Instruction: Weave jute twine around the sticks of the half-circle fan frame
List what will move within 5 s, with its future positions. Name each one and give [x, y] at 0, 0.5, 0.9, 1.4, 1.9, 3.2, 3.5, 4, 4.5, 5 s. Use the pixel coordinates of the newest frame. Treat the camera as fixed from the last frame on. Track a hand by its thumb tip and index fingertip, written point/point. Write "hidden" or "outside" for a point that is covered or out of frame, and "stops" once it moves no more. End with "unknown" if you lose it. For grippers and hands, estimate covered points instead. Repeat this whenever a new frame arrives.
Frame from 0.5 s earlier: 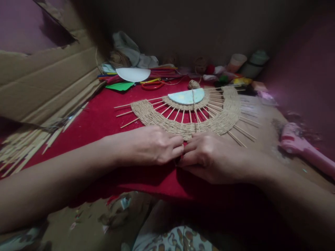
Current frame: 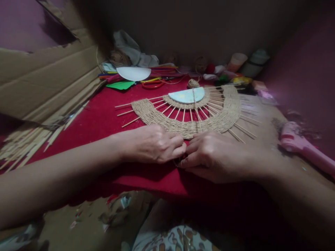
small ball of jute twine: [193, 84] [193, 84] [193, 84] [193, 84] [193, 84] [225, 109] [227, 74] [224, 77] stops
left hand: [178, 151]/[179, 151] [180, 147]/[178, 149] [177, 136]/[181, 135] [173, 136]/[179, 129] [172, 135]/[180, 128] [202, 139]/[197, 131] [201, 138]/[200, 128] [203, 138]/[199, 128] [203, 132]/[200, 127] [204, 143]/[201, 127]
right hand: [186, 167]/[185, 174] [191, 160]/[192, 169] [205, 138]/[207, 142] [209, 137]/[206, 141] [228, 136]/[220, 140] [254, 67]/[242, 64] [215, 121]/[203, 117] [209, 128]/[206, 130] [218, 138]/[216, 141] [231, 156]/[228, 161]

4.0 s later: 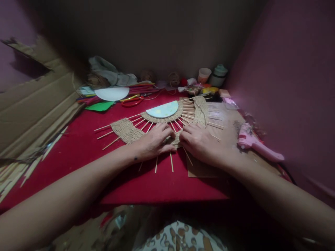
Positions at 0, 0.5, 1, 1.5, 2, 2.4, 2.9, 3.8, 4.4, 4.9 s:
left hand: [177, 149]/[174, 140] [175, 144]/[175, 139] [178, 154]/[176, 139] [179, 159]/[179, 137] [178, 159]/[180, 138] [178, 156]/[179, 137] [163, 154]/[169, 138] [183, 155]/[181, 136] [182, 156]/[185, 136] [181, 152]/[182, 137]
right hand: [181, 140]/[181, 141] [189, 147]/[188, 149] [199, 161]/[198, 166] [203, 164]/[202, 168] [198, 144]/[199, 148] [200, 136]/[201, 139] [193, 144]/[192, 147] [201, 165]/[199, 169] [204, 162]/[204, 167] [203, 133]/[201, 136]

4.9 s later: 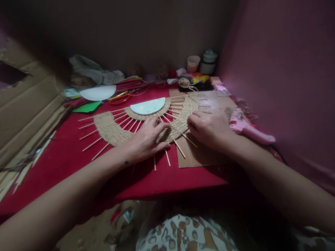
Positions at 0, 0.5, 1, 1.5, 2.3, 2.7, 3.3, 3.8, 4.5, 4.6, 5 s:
half-circle stick fan frame with woven jute: [148, 123] [147, 123] [147, 123] [142, 123] [142, 123] [143, 122] [144, 123] [143, 122] [143, 122] [143, 123] [141, 126]
left hand: [170, 145]/[171, 129] [128, 118]/[122, 108] [135, 122]/[135, 114] [155, 141]/[156, 138] [161, 147]/[162, 141] [162, 148]/[162, 140] [179, 143]/[178, 143] [175, 136]/[177, 138] [181, 134]/[171, 123] [183, 134]/[171, 121] [174, 141]/[164, 131]
right hand: [191, 123]/[190, 126] [188, 122]/[187, 126] [178, 128]/[178, 133] [168, 135]/[169, 138] [195, 157]/[196, 163] [194, 148]/[196, 154] [196, 151]/[192, 156] [192, 126]/[192, 130] [189, 122]/[190, 124] [189, 123]/[189, 125] [183, 136]/[183, 139]

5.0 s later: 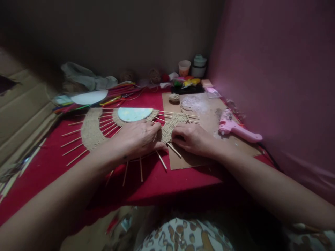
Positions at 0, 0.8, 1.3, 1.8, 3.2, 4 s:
left hand: [166, 144]/[157, 134] [173, 141]/[157, 134] stops
right hand: [175, 139]/[175, 141] [199, 147]/[196, 151] [199, 142]/[198, 145] [201, 143]/[196, 147] [187, 124]/[189, 125] [188, 127]/[189, 130]

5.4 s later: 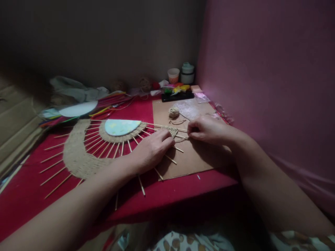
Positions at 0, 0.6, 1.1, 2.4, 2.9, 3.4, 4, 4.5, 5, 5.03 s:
left hand: [172, 145]/[172, 147] [172, 144]/[171, 147] [182, 141]/[180, 142] [159, 119]/[159, 122] unknown
right hand: [193, 135]/[190, 138] [193, 138]/[191, 142] [184, 135]/[187, 139] [187, 141]/[188, 144] [190, 143]/[189, 146] [192, 140]/[188, 142] [191, 135]/[188, 135] stops

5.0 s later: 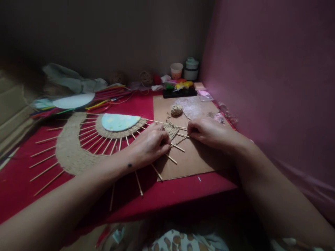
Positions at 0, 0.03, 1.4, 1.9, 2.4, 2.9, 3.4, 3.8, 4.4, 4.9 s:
half-circle stick fan frame with woven jute: [117, 141] [117, 141] [117, 142] [117, 142] [117, 142] [118, 141] [115, 140] [111, 136] stops
left hand: [169, 145]/[167, 148] [169, 145]/[167, 148] [145, 133]/[143, 133] unknown
right hand: [191, 134]/[189, 137] [191, 134]/[189, 137] [196, 134]/[193, 136] [192, 131]/[191, 134] [182, 122]/[181, 124] [184, 122]/[180, 124] [182, 121]/[181, 124] [182, 122]/[187, 124] [188, 126]/[186, 128] [181, 133]/[171, 133]

